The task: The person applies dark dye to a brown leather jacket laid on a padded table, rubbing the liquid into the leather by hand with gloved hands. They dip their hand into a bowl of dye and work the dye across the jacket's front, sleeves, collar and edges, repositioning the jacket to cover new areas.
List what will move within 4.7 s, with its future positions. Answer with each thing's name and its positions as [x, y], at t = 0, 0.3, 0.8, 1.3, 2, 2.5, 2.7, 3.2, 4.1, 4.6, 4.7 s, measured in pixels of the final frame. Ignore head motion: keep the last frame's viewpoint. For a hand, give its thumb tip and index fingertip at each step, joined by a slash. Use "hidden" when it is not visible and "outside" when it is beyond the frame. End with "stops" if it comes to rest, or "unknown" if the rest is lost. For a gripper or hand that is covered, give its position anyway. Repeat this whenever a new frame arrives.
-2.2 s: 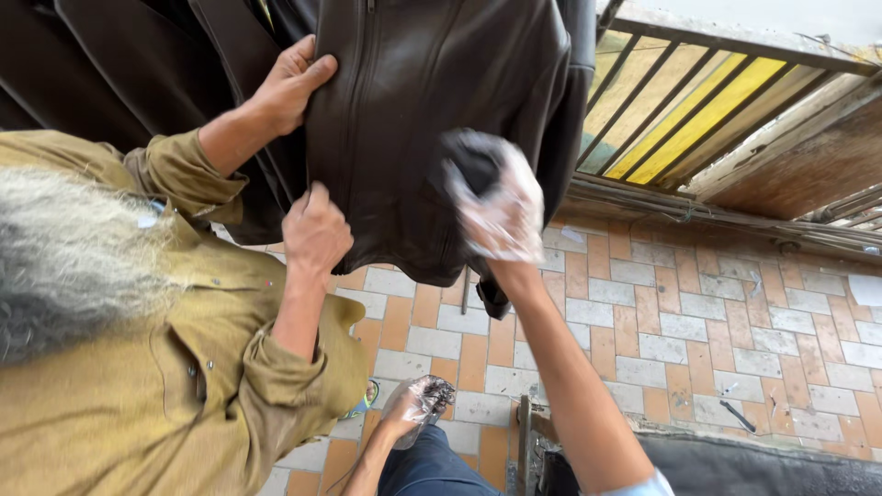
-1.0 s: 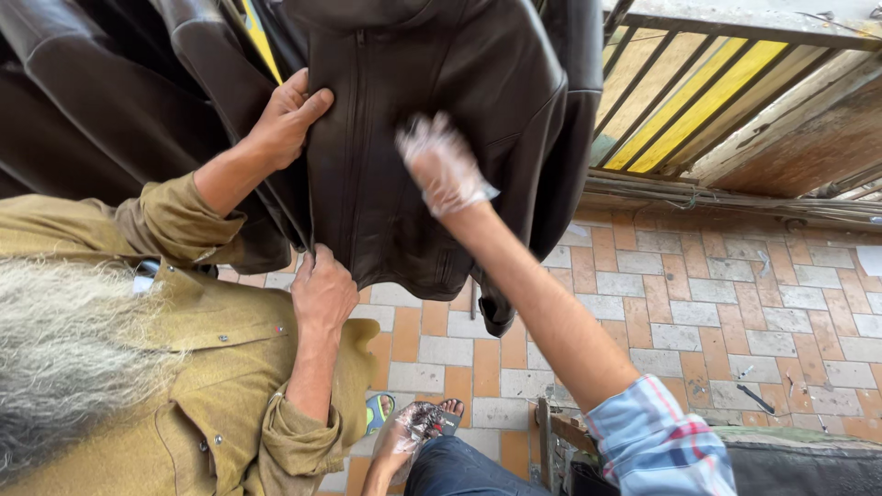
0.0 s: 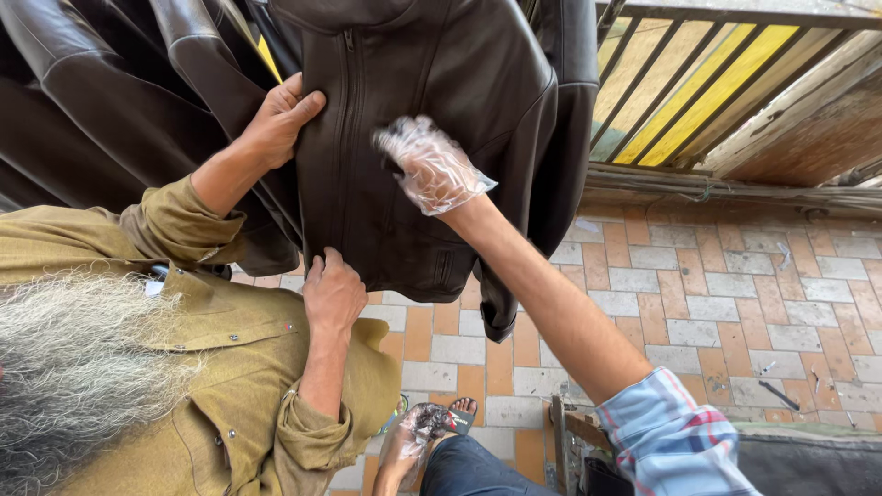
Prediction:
dark dye sponge: [391, 154] [491, 289] outside outside outside outside outside outside outside hidden hidden
left hand: [432, 399]/[440, 396] [302, 258]/[293, 256] [502, 397]/[515, 406] outside outside outside outside outside outside/[679, 493] outside outside
right hand: [402, 166]/[379, 141] [386, 135]/[371, 115] outside/[642, 484] outside outside outside outside outside outside outside outside

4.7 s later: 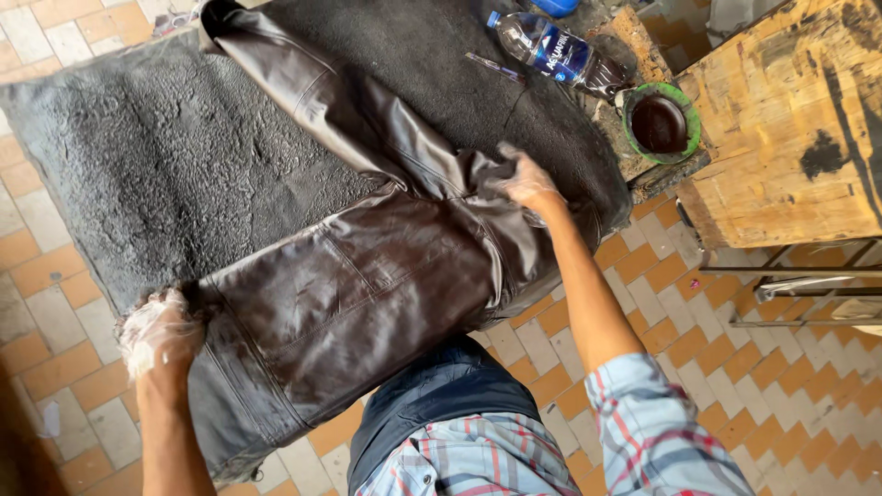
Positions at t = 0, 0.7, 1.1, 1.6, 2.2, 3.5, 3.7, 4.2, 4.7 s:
brown leather jacket: [386, 276] [356, 232] [358, 241] stops
dark dye sponge: hidden hidden [388, 262] [346, 255] [335, 226] [390, 276] [470, 234] [424, 308] [437, 287]
left hand: [206, 307]/[187, 294] [44, 245]/[32, 252] [250, 349]/[217, 328] [249, 348]/[222, 327] [252, 345]/[224, 324] [254, 341]/[217, 323] [253, 342]/[216, 324] [243, 346]/[209, 326] [233, 351]/[199, 329]
right hand: [487, 184]/[502, 151] [465, 74]/[481, 42] [399, 259]/[387, 247] [368, 245]/[350, 239] [345, 225]/[323, 226] [405, 278]/[384, 273] [467, 233]/[461, 228] [420, 319]/[408, 309] [442, 299]/[436, 300]

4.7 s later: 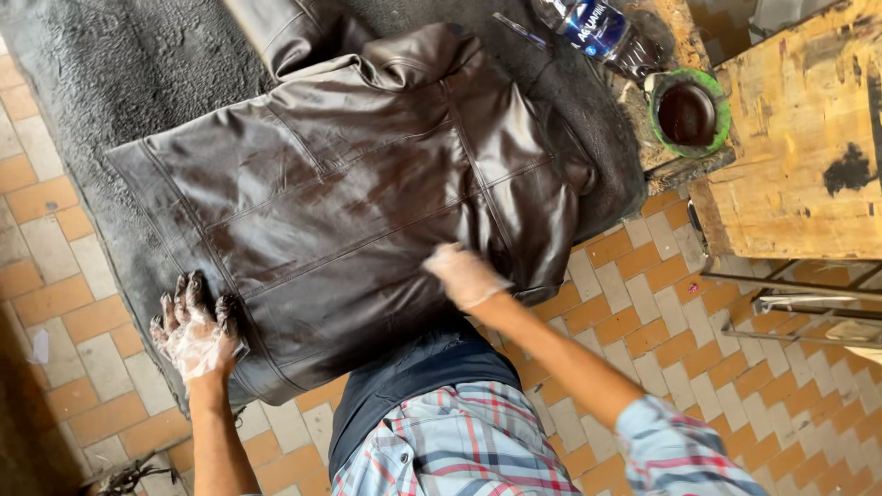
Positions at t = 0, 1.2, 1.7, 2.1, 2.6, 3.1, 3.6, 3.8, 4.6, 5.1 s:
brown leather jacket: [365, 207] [391, 209] [456, 115] outside [268, 117] [254, 122] [270, 118] [273, 121] [320, 195] [318, 197]
dark dye sponge: [438, 260] [513, 294] [629, 242] [560, 260] [446, 291] hidden hidden hidden [541, 240] [553, 239]
left hand: [226, 299]/[193, 273] [467, 65]/[469, 63] outside unknown
right hand: [442, 273]/[436, 274] [515, 299]/[523, 281] [611, 261]/[617, 233] [733, 245]/[767, 207] [434, 310]/[433, 282] [484, 248]/[480, 229] [578, 141]/[574, 124] [518, 154]/[513, 127] [531, 240]/[530, 228] [550, 233]/[547, 223]

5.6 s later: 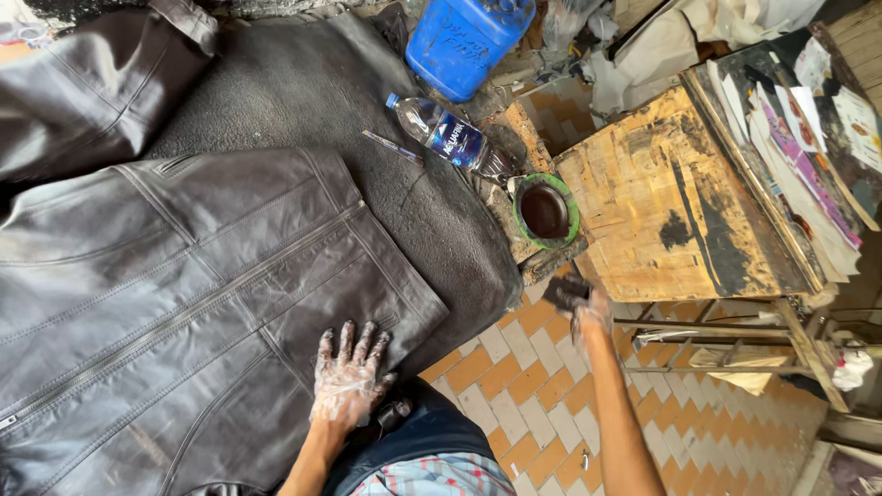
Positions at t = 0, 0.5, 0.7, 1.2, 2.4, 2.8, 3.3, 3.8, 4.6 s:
dark dye sponge: [565, 292] [533, 209] [531, 209] [486, 251] [392, 318] [424, 280] [403, 272] [371, 235] [391, 206]
left hand: [391, 375]/[384, 330] [371, 395]/[366, 356] [340, 440]/[340, 397] [318, 472]/[320, 439] [242, 461]/[227, 426] [234, 442]/[214, 417] [195, 404]/[167, 401] stops
right hand: [565, 293]/[576, 284] [532, 210]/[535, 195] [529, 208]/[540, 188] [502, 234]/[486, 235] [409, 334]/[389, 319] [428, 287]/[417, 275] [403, 283]/[393, 271] [376, 233]/[369, 219] [391, 214]/[374, 204]

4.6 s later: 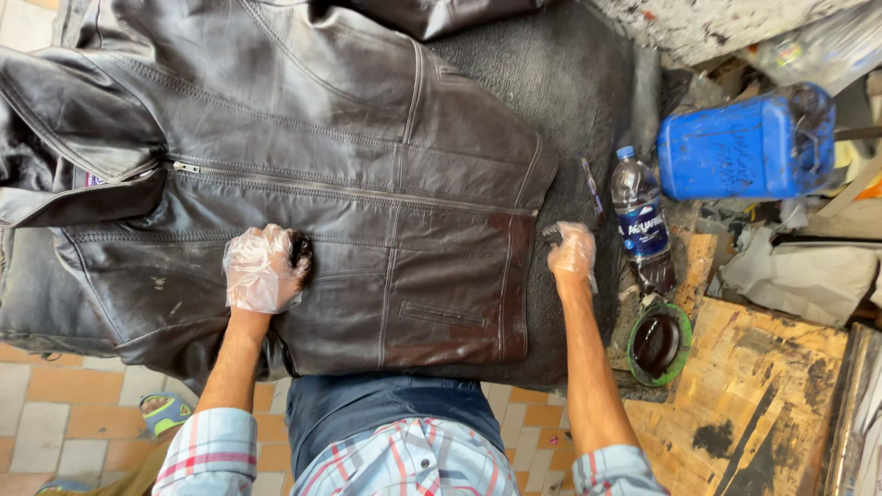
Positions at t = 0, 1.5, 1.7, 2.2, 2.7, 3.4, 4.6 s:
dark dye sponge: [555, 236] [528, 329] [575, 344] [542, 365] [533, 346] [493, 316] [467, 365]
left hand: [305, 257]/[290, 238] [308, 256]/[295, 240] [311, 255]/[294, 243] [313, 253]/[297, 238] [478, 366]/[501, 345] [468, 364]/[479, 339] [449, 375]/[452, 353]
right hand: [548, 241]/[544, 223] [521, 336]/[521, 322] [554, 342]/[559, 331] [536, 362]/[544, 352] [534, 338]/[530, 326] [495, 318]/[488, 306] [470, 377]/[475, 351]

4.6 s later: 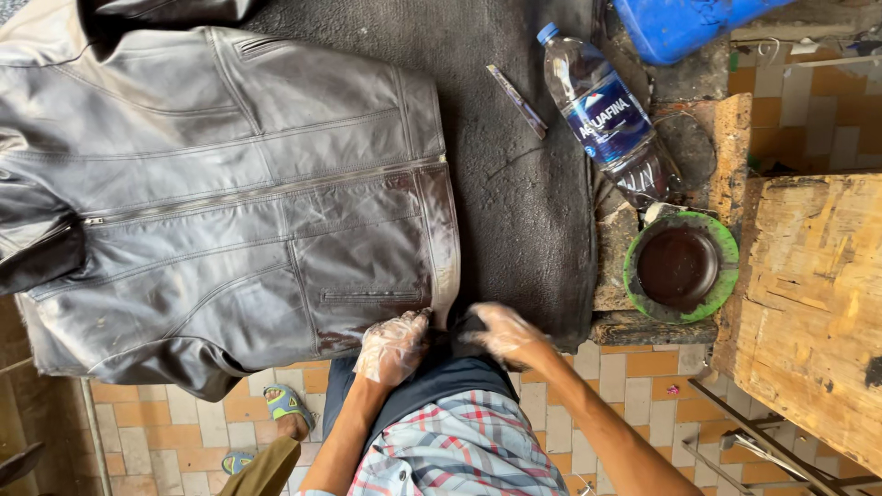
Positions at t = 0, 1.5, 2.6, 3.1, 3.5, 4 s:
brown leather jacket: [241, 200] [257, 189] stops
dark dye sponge: [466, 328] [422, 275] [320, 307] [391, 303] [640, 295] [700, 260]
left hand: [425, 343]/[424, 320] [235, 274]/[214, 259] [233, 271]/[212, 262] [234, 273]/[213, 273] [222, 268]/[210, 279] [219, 282]/[197, 273]
right hand: [466, 340]/[477, 311] [429, 280]/[413, 268] [335, 321]/[320, 311] [398, 311]/[390, 297] [634, 298]/[651, 288] [708, 262]/[723, 246]

